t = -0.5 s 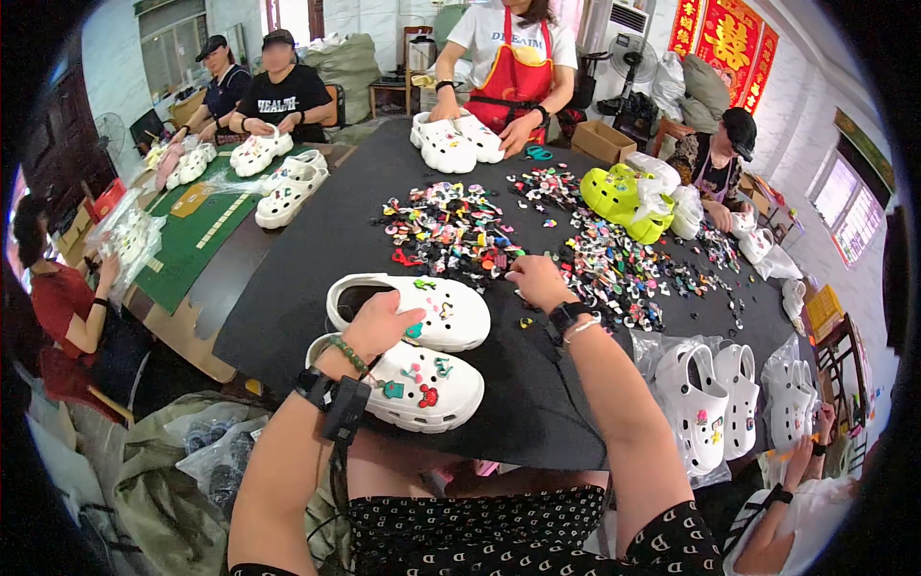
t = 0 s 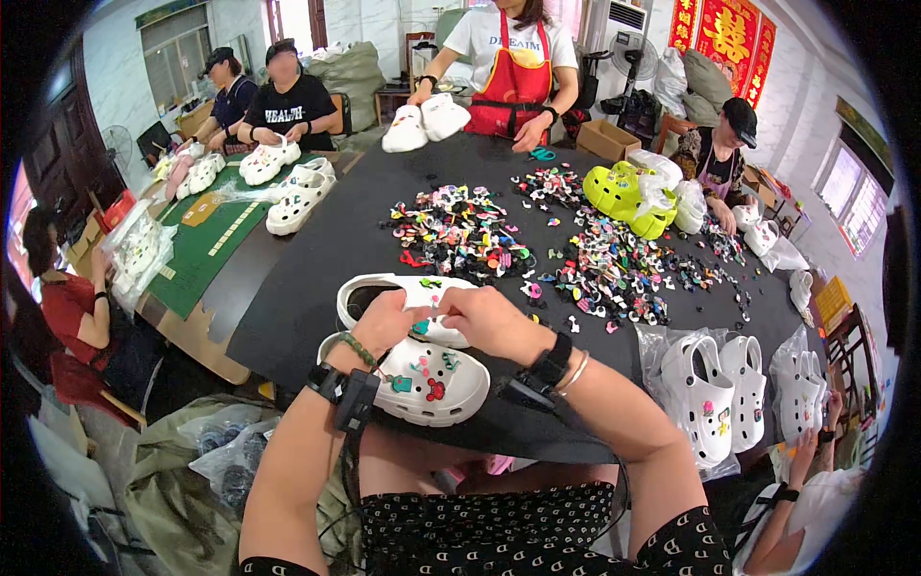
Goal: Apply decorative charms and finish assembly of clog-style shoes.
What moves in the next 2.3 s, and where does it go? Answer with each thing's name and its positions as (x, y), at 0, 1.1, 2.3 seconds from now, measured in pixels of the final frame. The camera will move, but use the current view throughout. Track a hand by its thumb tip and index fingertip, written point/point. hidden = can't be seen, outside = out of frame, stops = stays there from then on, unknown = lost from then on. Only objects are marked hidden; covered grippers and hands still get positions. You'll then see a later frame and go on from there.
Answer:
right hand: (449, 321)/(449, 313) (449, 327)/(455, 274) (455, 313)/(463, 275)

